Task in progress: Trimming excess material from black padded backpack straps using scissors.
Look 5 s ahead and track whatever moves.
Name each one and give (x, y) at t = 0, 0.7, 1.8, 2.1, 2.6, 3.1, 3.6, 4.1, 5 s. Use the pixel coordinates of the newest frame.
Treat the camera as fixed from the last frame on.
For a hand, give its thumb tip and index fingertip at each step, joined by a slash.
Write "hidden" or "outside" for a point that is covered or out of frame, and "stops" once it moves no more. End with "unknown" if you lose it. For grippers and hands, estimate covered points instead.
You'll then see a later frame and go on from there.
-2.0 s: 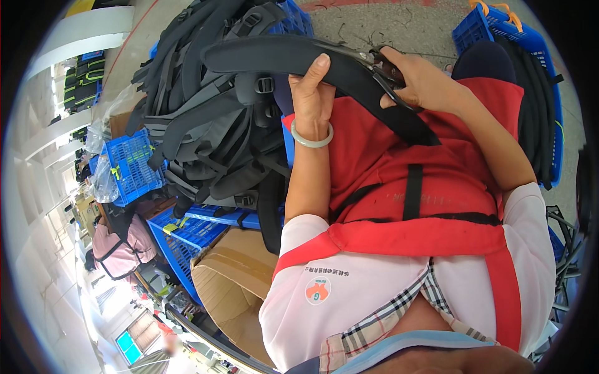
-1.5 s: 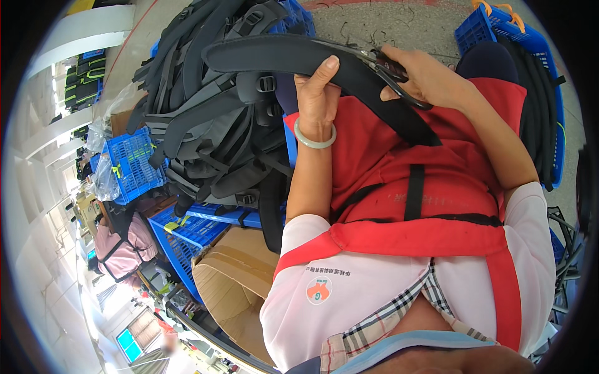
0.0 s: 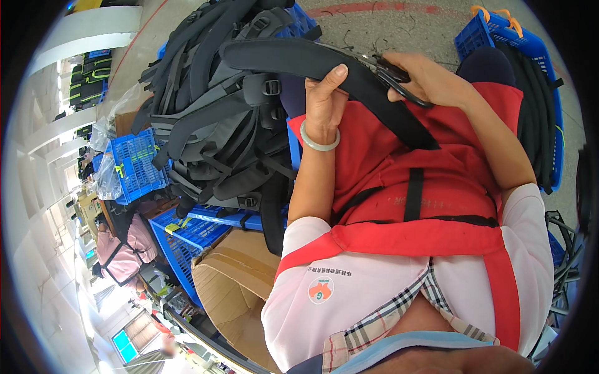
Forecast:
black padded backpack strap: (341, 68) (340, 67) (339, 60) (329, 48) (400, 61) (385, 81) (390, 85) (395, 89) (401, 93)
black-handled scissors: (375, 65) (374, 63) (375, 60) (382, 47) (437, 22) (414, 42) (430, 79) (441, 84) (445, 89)
left hand: (343, 68)/(335, 56) (339, 66)/(333, 53) (341, 62)/(336, 47) (327, 44)/(313, 33) (417, 106)/(416, 101) (379, 64)/(379, 55) (387, 65)/(385, 55) (397, 69)/(397, 62) (404, 74)/(405, 66)
right hand: (384, 98)/(389, 76) (378, 88)/(389, 82) (385, 89)/(392, 70) (387, 81)/(390, 56) (409, 45)/(423, 42) (423, 77)/(428, 53) (431, 120)/(442, 82) (443, 128)/(452, 104) (448, 131)/(456, 101)

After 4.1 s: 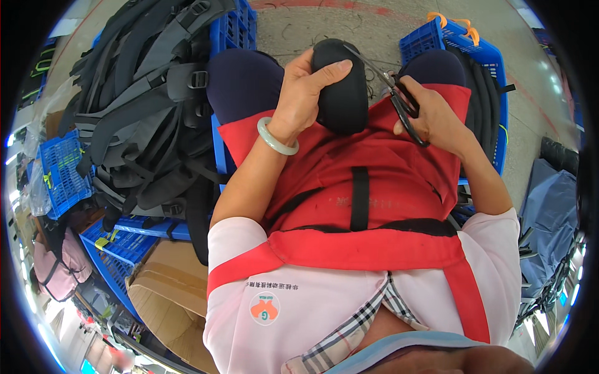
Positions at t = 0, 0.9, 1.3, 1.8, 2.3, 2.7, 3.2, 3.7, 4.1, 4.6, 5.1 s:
black padded backpack strap: (341, 84) (346, 88) (345, 92) (351, 97) (348, 98) (349, 100) (349, 98) (347, 101) (347, 98) (340, 91) (346, 92)
black-handled scissors: (390, 82) (394, 88) (395, 88) (401, 91) (397, 90) (401, 93) (396, 87) (397, 93) (403, 80) (366, 71) (374, 64)
left hand: (346, 63)/(347, 56) (354, 69)/(356, 60) (353, 72)/(355, 63) (361, 78)/(364, 69) (358, 77)/(360, 69) (360, 80)/(364, 73) (357, 75)/(359, 68) (356, 80)/(359, 71) (359, 79)/(366, 69) (347, 69)/(351, 64) (351, 73)/(354, 66)
right hand: (388, 127)/(400, 103) (393, 130)/(404, 101) (394, 125)/(405, 104) (401, 133)/(412, 111) (398, 131)/(409, 110) (403, 129)/(412, 111) (390, 129)/(402, 94) (395, 131)/(406, 110) (401, 115)/(394, 92) (403, 87)/(404, 76) (381, 84)/(387, 63)

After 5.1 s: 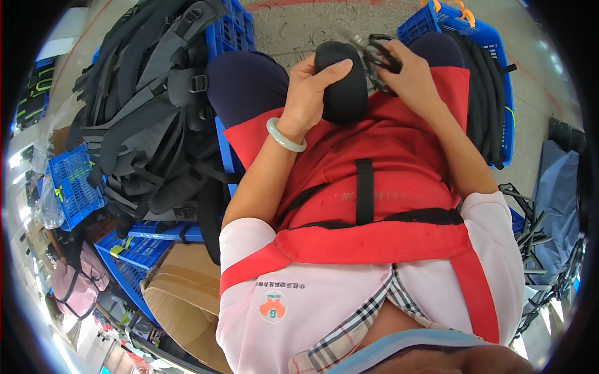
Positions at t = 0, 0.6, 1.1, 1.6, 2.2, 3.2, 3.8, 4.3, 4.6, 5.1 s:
black padded backpack strap: (343, 82) (340, 83) (345, 87) (357, 99) (368, 110) (419, 57) (240, 37) (231, 31) (240, 28) (247, 31)
black-handled scissors: (369, 52) (383, 74) (395, 73) (406, 73) (417, 73) (482, 24) (362, 50) (349, 58) (362, 79) (360, 78)
left hand: (345, 63)/(347, 56) (342, 62)/(342, 55) (350, 70)/(351, 63) (367, 87)/(373, 76) (386, 106)/(394, 92) (332, 65)/(331, 58) (299, 58)/(290, 41) (299, 65)/(291, 45) (306, 69)/(300, 48) (310, 74)/(302, 53)
right hand: (378, 72)/(382, 50) (383, 111)/(391, 78) (406, 107)/(408, 85) (423, 109)/(427, 85) (445, 106)/(440, 75) (460, 24)/(459, 6) (343, 72)/(354, 64) (352, 98)/(354, 70) (375, 127)/(375, 82) (377, 124)/(376, 81)

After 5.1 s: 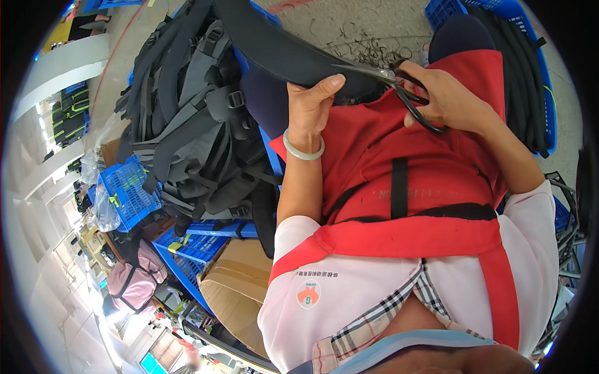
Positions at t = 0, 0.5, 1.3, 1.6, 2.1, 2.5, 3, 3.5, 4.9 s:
black-handled scissors: (388, 77) (390, 78) (385, 72) (374, 69) (371, 70) (375, 72) (373, 75) (368, 75) (362, 68)
left hand: (337, 81)/(325, 61) (335, 79)/(325, 59) (331, 73)/(323, 60) (334, 71)/(324, 59) (334, 73)/(326, 61) (326, 73)/(318, 61) (316, 73)/(309, 58) (329, 75)/(318, 62) (322, 73)/(313, 57)
right hand: (411, 123)/(405, 78) (404, 123)/(404, 82) (391, 106)/(399, 83) (383, 117)/(384, 67) (379, 110)/(384, 77) (392, 126)/(388, 73) (401, 131)/(392, 79) (382, 125)/(379, 72) (383, 95)/(377, 73)

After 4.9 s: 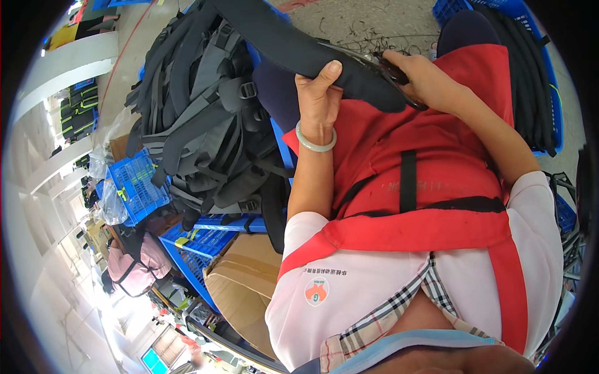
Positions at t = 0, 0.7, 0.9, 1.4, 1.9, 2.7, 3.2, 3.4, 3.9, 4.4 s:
black padded backpack strap: (285, 44) (293, 45) (295, 47) (301, 49) (310, 58) (299, 56) (309, 60) (311, 61) (313, 62) (324, 66)
left hand: (334, 65)/(325, 50) (333, 65)/(326, 47) (334, 66)/(329, 48) (339, 65)/(335, 51) (325, 66)/(321, 50) (340, 71)/(327, 53) (314, 61)/(310, 50) (320, 62)/(315, 51) (323, 66)/(320, 55) (337, 68)/(328, 56)
right hand: (393, 88)/(387, 67) (389, 91)/(378, 53) (391, 92)/(380, 56) (390, 82)/(384, 60) (401, 76)/(398, 56) (398, 85)/(391, 55) (396, 85)/(393, 65) (397, 90)/(390, 59) (391, 90)/(384, 61) (388, 87)/(383, 62)

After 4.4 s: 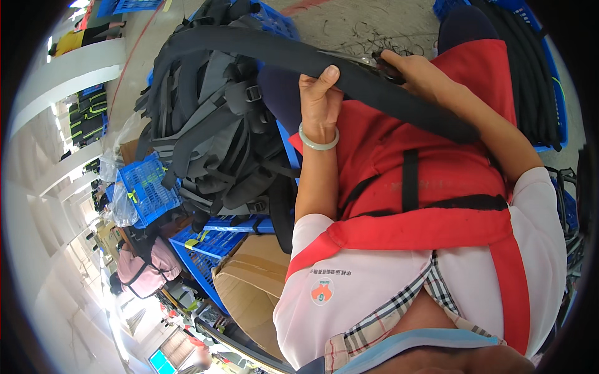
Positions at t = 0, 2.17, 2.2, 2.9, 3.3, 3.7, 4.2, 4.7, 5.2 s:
black padded backpack strap: (323, 67) (330, 79) (328, 80) (502, 8) (533, 66) stops
black-handled scissors: (373, 65) (377, 87) (376, 86) hidden (506, 64) (511, 16) outside stops
black padded backpack strap: (282, 211) (282, 211) (282, 211) (282, 211) (282, 211) (282, 211) (282, 211) (272, 216) (261, 198)
left hand: (336, 69)/(328, 58) (274, 45)/(276, 32) (271, 46)/(272, 33) (300, 51)/(302, 38) (326, 51)/(328, 41) (280, 89)/(275, 81) (271, 164)/(251, 170) (284, 189)/(265, 189) (250, 199)/(250, 202)
right hand: (389, 86)/(382, 61) (394, 112)/(394, 92) (394, 113)/(393, 92) (522, 24)/(523, 30) (494, 65)/(498, 67) (497, 22)/(495, 17) (459, 5)/outside (456, 7)/outside (460, 9)/outside

